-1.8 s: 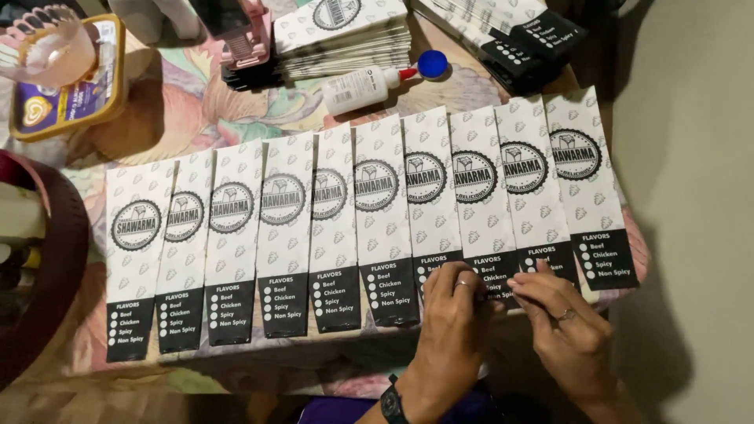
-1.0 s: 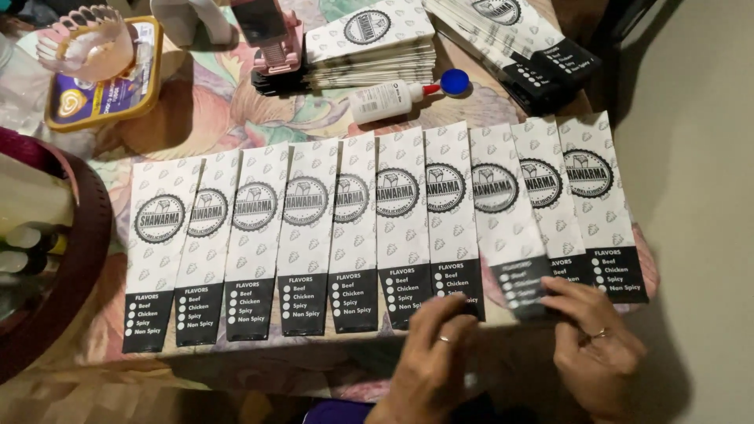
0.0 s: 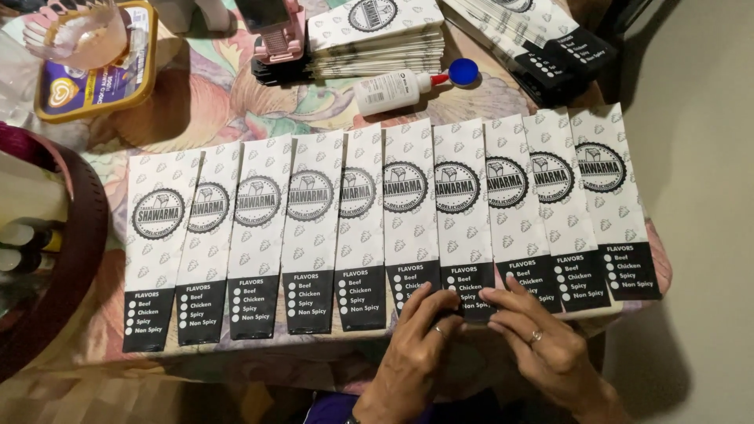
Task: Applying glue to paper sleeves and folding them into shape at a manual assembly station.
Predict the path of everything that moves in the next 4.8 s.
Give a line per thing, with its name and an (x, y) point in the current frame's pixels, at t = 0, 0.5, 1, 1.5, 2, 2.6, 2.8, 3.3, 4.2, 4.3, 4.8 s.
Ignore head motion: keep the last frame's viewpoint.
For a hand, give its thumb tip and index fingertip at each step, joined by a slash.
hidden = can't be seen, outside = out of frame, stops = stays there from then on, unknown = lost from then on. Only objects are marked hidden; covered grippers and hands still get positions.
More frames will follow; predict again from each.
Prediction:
left hand: (453, 326)/(459, 322) (456, 314)/(450, 312) (467, 309)/(454, 303) (429, 344)/(435, 323) (378, 334)/(400, 323) (381, 340)/(398, 325) (391, 342)/(401, 329) (385, 332)/(397, 323) (393, 316)/(392, 306) (411, 305)/(396, 297) (393, 345)/(397, 305)
right hand: (492, 328)/(489, 311) (472, 311)/(478, 295) (486, 309)/(477, 296) (487, 317)/(478, 298) (438, 343)/(430, 323) (446, 344)/(432, 327) (458, 343)/(434, 329) (435, 330)/(435, 323) (432, 314)/(429, 307) (432, 312)/(427, 304) (420, 317)/(427, 304)

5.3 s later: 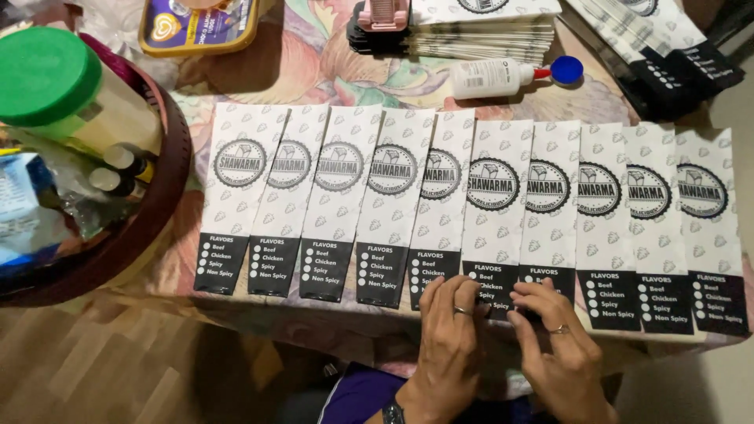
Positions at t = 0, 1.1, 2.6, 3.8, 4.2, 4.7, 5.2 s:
left hand: (478, 313)/(480, 285) (418, 329)/(419, 309) (409, 303)/(417, 284) (351, 315)/(359, 300) (362, 299)/(359, 294) (354, 297)/(357, 287) (353, 297)/(352, 284)
right hand: (512, 313)/(513, 301) (454, 332)/(454, 311) (439, 308)/(446, 282) (396, 325)/(394, 307) (395, 305)/(398, 308) (391, 301)/(392, 290) (398, 303)/(394, 293)

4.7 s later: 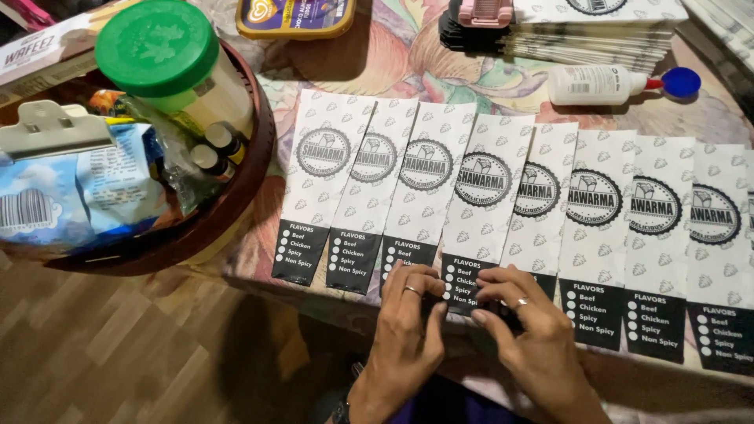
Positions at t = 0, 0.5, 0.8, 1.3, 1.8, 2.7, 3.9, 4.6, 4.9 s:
left hand: (437, 304)/(443, 294) (435, 304)/(439, 290) (429, 307)/(441, 290) (379, 321)/(383, 297) (377, 315)/(383, 290) (378, 313)/(380, 293) (378, 292)/(383, 280) (369, 293)/(376, 277) (310, 303)/(311, 278)
right hand: (473, 311)/(476, 300) (479, 315)/(477, 304) (466, 310)/(469, 296) (471, 317)/(457, 300) (410, 324)/(413, 304) (413, 317)/(417, 306) (407, 299)/(415, 286) (417, 305)/(415, 290) (435, 297)/(421, 275)

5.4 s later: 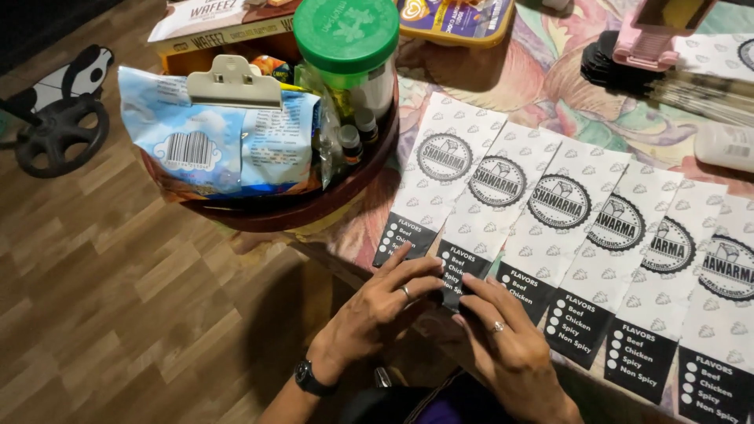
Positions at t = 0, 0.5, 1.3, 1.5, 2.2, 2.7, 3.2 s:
left hand: (433, 307)/(441, 282) (436, 299)/(433, 291) (448, 295)/(440, 273) (436, 288)/(437, 273) (409, 315)/(432, 282) (384, 283)/(385, 259) (377, 278)/(382, 261)
right hand: (455, 323)/(464, 302) (464, 313)/(466, 310) (466, 304)/(465, 290) (466, 308)/(468, 295) (471, 315)/(470, 295) (401, 302)/(403, 273) (407, 294)/(405, 283)

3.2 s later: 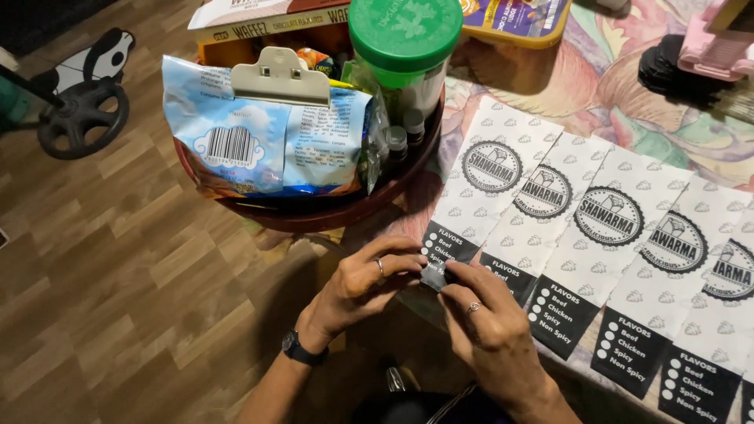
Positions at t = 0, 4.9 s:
shawarma paper sleeve: (475, 191) (487, 206)

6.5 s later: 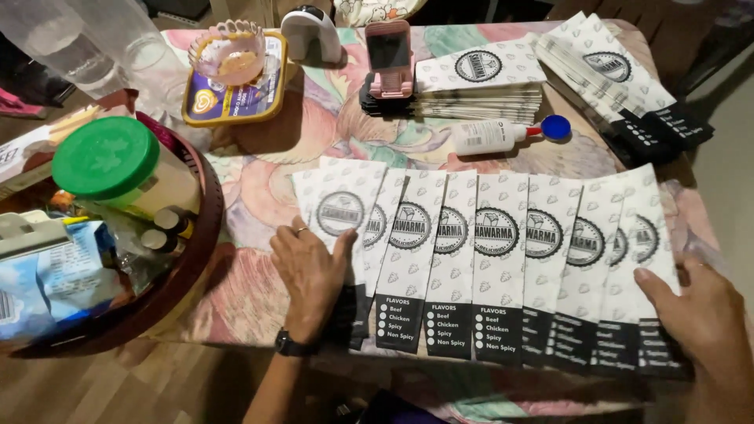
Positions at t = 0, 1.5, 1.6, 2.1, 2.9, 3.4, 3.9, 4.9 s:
bunch of shawarma paper sleeves: (497, 265) (448, 241) (444, 246) (421, 249) (472, 280) (466, 286) (485, 268) (471, 275)
left hand: (352, 229)/(303, 224) (431, 239)/(422, 236) (414, 235)/(432, 235) (395, 238)/(420, 225) (372, 287)/(352, 225) (389, 284)/(376, 227) (416, 282)/(388, 221) (433, 276)/(392, 224)
right hand: (640, 270)/(670, 262) (456, 273)/(458, 169) (469, 279)/(455, 206) (486, 325)/(484, 242) (558, 310)/(558, 275) (578, 310)/(589, 279) (588, 297)/(616, 255) (599, 302)/(617, 251)

